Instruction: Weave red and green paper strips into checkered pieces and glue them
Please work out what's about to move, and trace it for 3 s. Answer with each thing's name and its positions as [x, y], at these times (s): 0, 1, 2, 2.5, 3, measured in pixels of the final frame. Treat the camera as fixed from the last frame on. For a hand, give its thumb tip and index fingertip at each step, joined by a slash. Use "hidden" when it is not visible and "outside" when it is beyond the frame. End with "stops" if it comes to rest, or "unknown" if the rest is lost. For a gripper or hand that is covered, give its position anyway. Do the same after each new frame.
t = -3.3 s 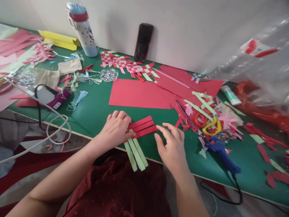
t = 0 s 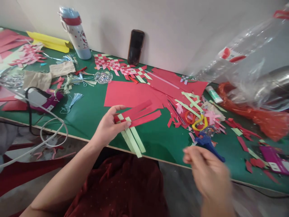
red and green woven paper strip piece: [130, 121] [128, 115] [137, 118] [131, 116] [146, 121]
left hand: [131, 122]/[125, 108] [130, 114]/[122, 102] [139, 117]/[128, 108] [132, 118]/[124, 106] [153, 138]/[156, 127]

